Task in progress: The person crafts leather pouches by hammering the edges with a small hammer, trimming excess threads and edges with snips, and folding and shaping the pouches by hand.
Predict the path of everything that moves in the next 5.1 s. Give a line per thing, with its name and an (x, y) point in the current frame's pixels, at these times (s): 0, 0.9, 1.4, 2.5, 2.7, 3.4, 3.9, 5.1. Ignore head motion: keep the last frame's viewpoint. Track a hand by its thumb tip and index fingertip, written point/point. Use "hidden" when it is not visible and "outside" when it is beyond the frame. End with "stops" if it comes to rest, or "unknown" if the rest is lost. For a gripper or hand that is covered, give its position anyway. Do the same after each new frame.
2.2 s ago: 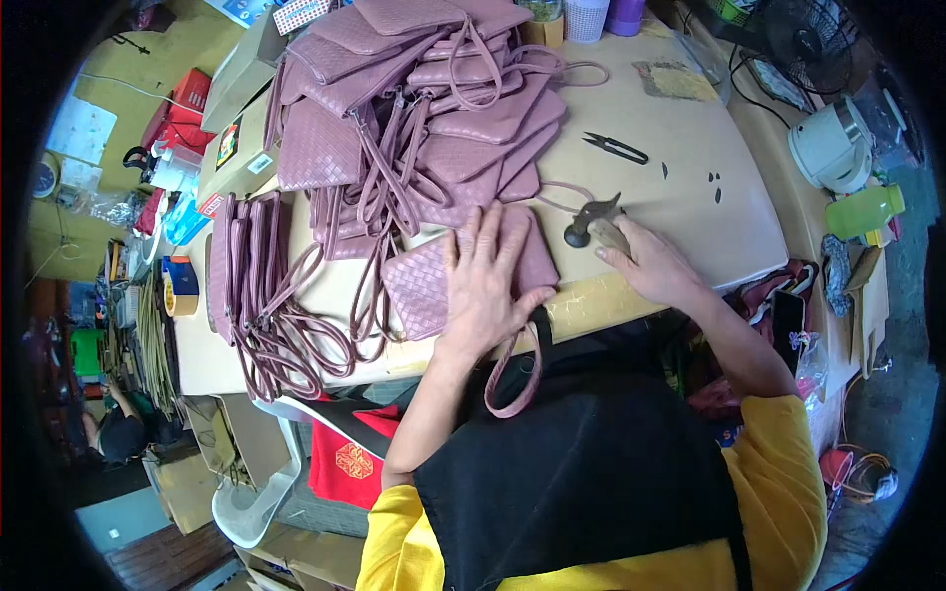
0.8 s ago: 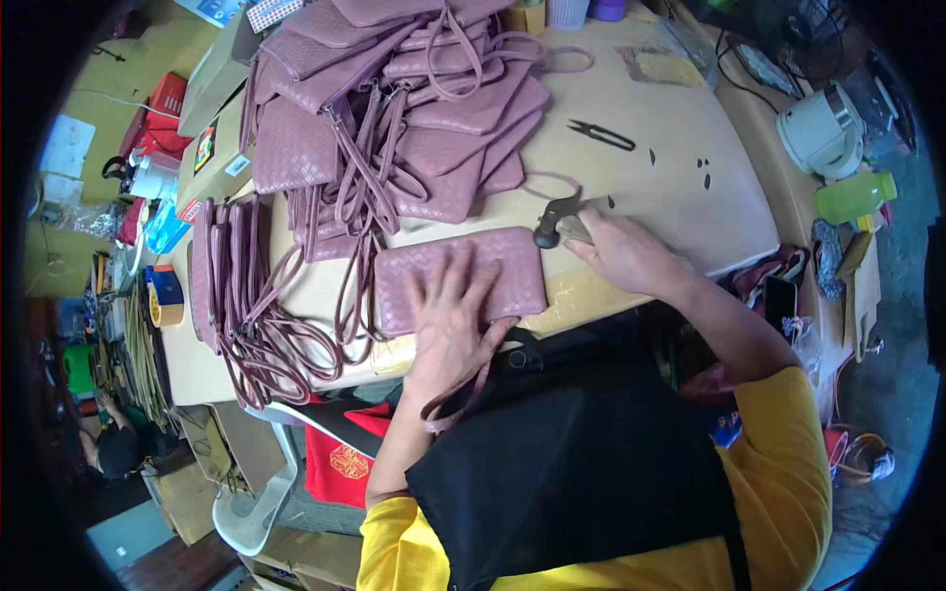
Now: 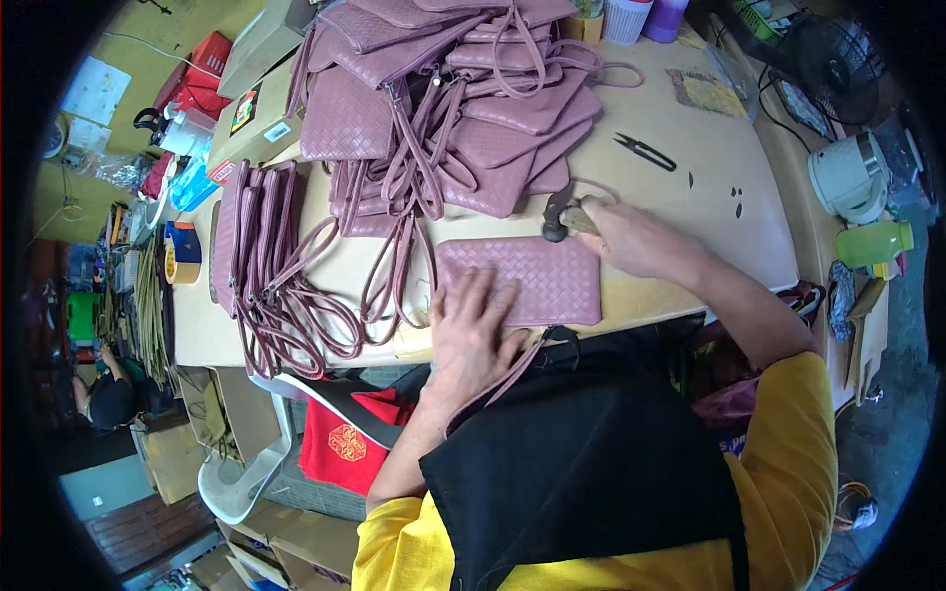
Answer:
mauve woven leather pouch with wrist strap: (519, 282) (537, 293) (536, 291) (536, 288) (536, 287) (537, 286) (469, 268) (489, 303)
small hammer with wooden handle: (581, 220) (495, 234) (478, 213) (558, 217) (597, 216) (658, 240) (671, 219) (673, 232)
left hand: (517, 337)/(513, 286) (516, 334)/(495, 292) stops
right hand: (574, 238)/(578, 211) (489, 245)/(499, 221) (485, 235)/(498, 212) (557, 242)/(564, 219) (596, 233)/(606, 213) (645, 252)/(660, 241) (664, 226)/(670, 245) (665, 222)/(673, 218)

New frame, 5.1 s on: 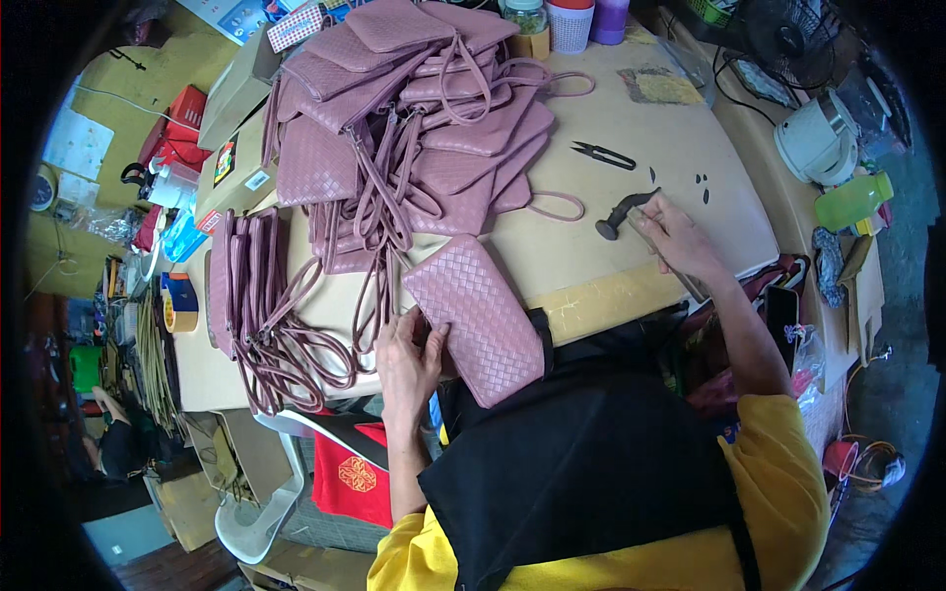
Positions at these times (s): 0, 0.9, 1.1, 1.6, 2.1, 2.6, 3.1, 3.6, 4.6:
mauve woven leather pouch with wrist strap: (473, 319) (532, 238) (498, 276) (502, 288) (523, 259) (339, 353) (375, 273) (386, 269) (386, 268)
left hand: (442, 329)/(421, 308) (427, 295)/(442, 276) (408, 293)/(434, 265) (457, 276)/(460, 269) (473, 314)/(472, 264) (222, 358)/(223, 324) (412, 307)/(316, 298) (425, 310)/(357, 282) (426, 308)/(364, 276)
right hand: (635, 217)/(643, 212) (636, 134)/(630, 163) (574, 283)/(594, 270) (506, 268)/(516, 239) (551, 222)/(568, 236) (543, 372)/(525, 365) (600, 357)/(582, 349) (619, 368)/(610, 359) (631, 365)/(620, 359)

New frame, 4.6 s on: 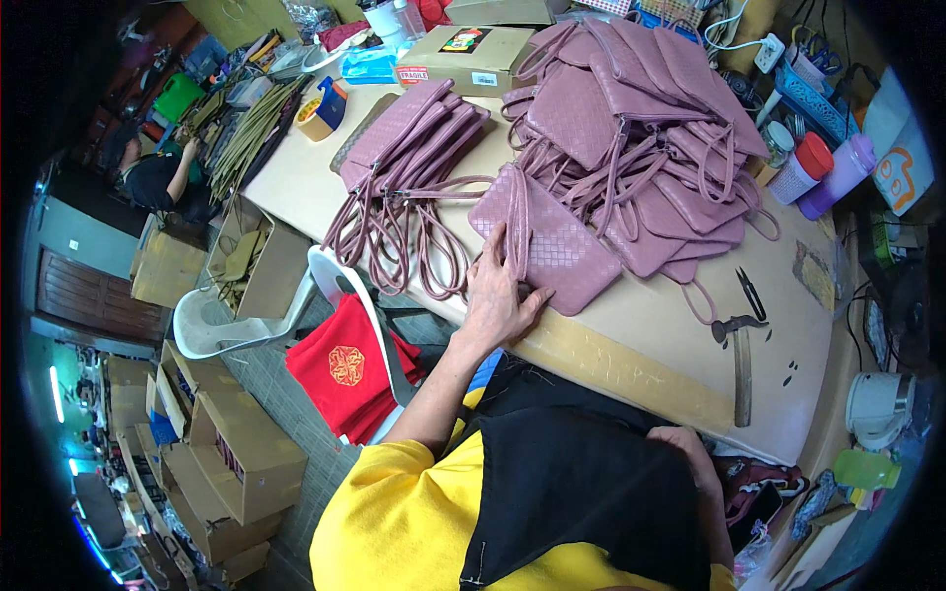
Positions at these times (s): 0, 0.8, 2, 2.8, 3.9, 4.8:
mauve woven leather pouch with wrist strap: (545, 239) hidden (537, 240) (540, 251) (416, 119) (400, 117)
small hammer with wooden handle: (742, 366) (742, 366) (742, 366) (742, 366) (740, 339) (756, 329)
black thread snips: (751, 294) (751, 294) (751, 294) (751, 294) (751, 294) (729, 259)
mauve woven leather pouch with wrist strap: (645, 58) (645, 58) (645, 58) (645, 58) (645, 58) (663, 5)
right hand: (658, 456)/(649, 446) (641, 456)/(633, 454) (620, 431)/(624, 425) (680, 432)/(665, 402) (737, 344)/(752, 325) (720, 266)/(726, 253)

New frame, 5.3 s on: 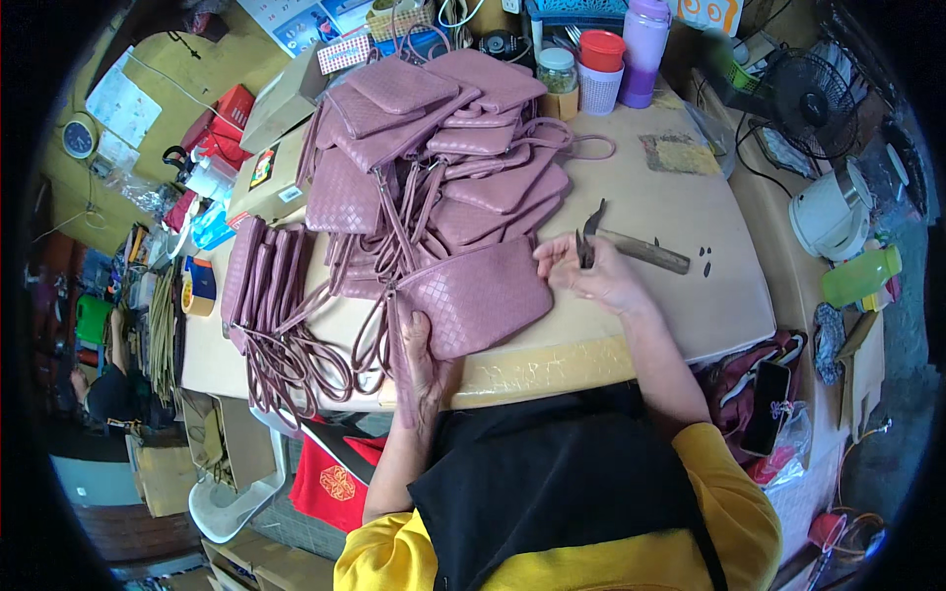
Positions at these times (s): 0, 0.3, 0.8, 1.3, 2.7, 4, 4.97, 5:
black thread snips: (584, 250) (587, 271) (571, 298) (610, 285) (528, 273) (532, 271) (529, 285) (529, 289)
mauve woven leather pouch with wrist strap: (476, 297) (489, 320) (486, 317) (523, 291) (484, 290) (486, 296) (469, 313) (469, 313)
left hand: (416, 313)/(415, 286) (420, 331)/(420, 304) (414, 314)/(410, 285) (480, 282)/(465, 241) (425, 276)/(437, 277) (483, 299)/(475, 256) (472, 286)/(452, 240) (470, 286)/(456, 244)
right hand: (552, 265)/(540, 250) (547, 284)/(549, 263) (529, 308)/(543, 292) (555, 300)/(563, 272) (521, 280)/(534, 239) (496, 278)/(482, 236) (488, 288)/(486, 249) (488, 288)/(484, 252)

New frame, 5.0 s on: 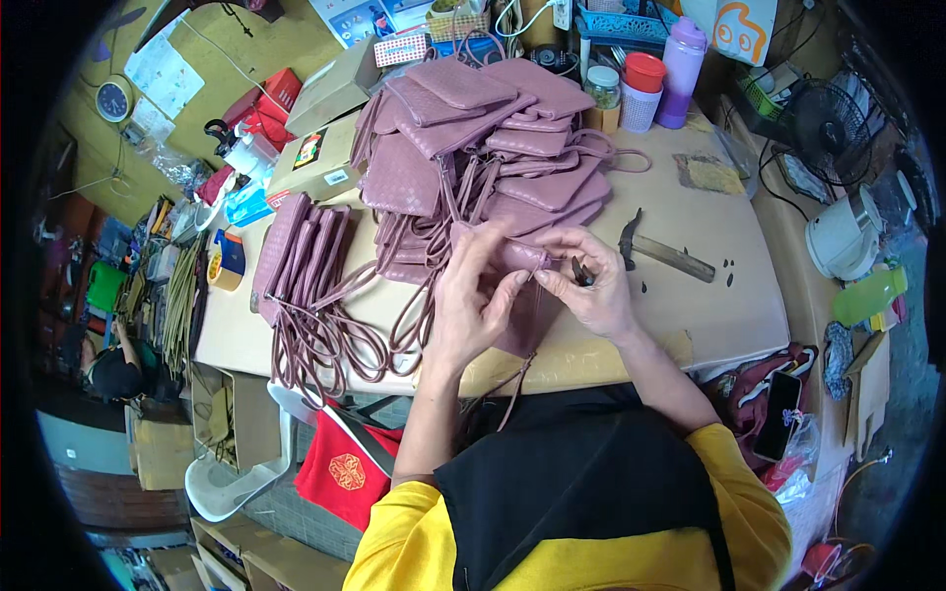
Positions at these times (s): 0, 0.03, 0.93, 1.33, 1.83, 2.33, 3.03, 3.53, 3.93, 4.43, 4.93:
black thread snips: (581, 273) (581, 277) (581, 261) (562, 258) (550, 263) (577, 267) (569, 268) (558, 276) (567, 259) (558, 255) (540, 255)
mauve woven leather pouch with wrist strap: (523, 295) (523, 296) (523, 299) (524, 301) (529, 303) (515, 294) (521, 292) (516, 296) (517, 290) (526, 267) (532, 282)
left hand: (525, 272)/(510, 228) (522, 272)/(514, 231) (512, 252)/(511, 250) (513, 254)/(510, 255) (520, 260)/(516, 261) (524, 277)/(494, 258) (511, 273)/(506, 255) (496, 266)/(489, 264) (491, 258)/(495, 263) (496, 252)/(503, 249) (503, 246)/(518, 245)
right hand: (539, 276)/(540, 240) (538, 276)/(538, 242) (538, 269)/(543, 237) (556, 271)/(562, 242) (558, 275)/(555, 251) (541, 268)/(528, 242) (532, 274)/(542, 245) (524, 282)/(530, 255) (526, 274)/(531, 244) (547, 252)/(537, 227) (554, 275)/(554, 240)

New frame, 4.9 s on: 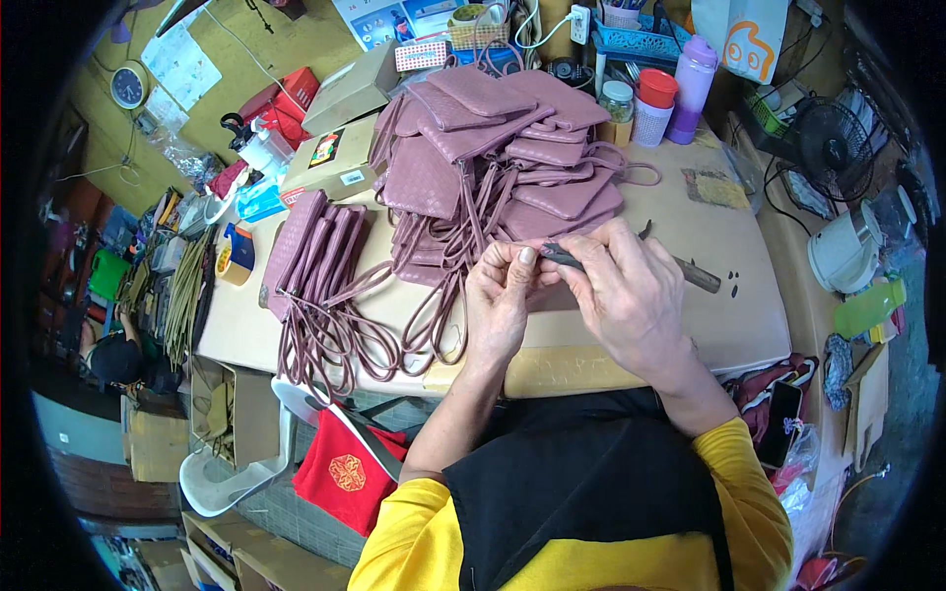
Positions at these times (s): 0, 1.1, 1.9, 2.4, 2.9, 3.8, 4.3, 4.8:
black thread snips: (562, 256) (623, 250) (582, 267) (575, 264) (595, 258) (616, 286) (643, 272) (664, 270)
mauve woven leather pouch with wrist strap: (550, 284) (547, 283) (532, 299) (546, 297) (564, 286) (555, 304) (555, 300) (564, 304)
left hand: (525, 247)/(538, 248) (508, 261)/(508, 240) (531, 259)/(532, 275) (553, 260)/(539, 270) (563, 274)/(555, 282) (551, 323)/(542, 316) (482, 328)/(472, 314) (491, 326)/(487, 299)
right hand: (573, 276)/(576, 242) (578, 255)/(589, 242) (551, 274)/(559, 260) (575, 278)/(585, 264) (563, 270)/(564, 242) (586, 295)/(588, 279) (615, 272)/(617, 274) (640, 262)/(633, 279)

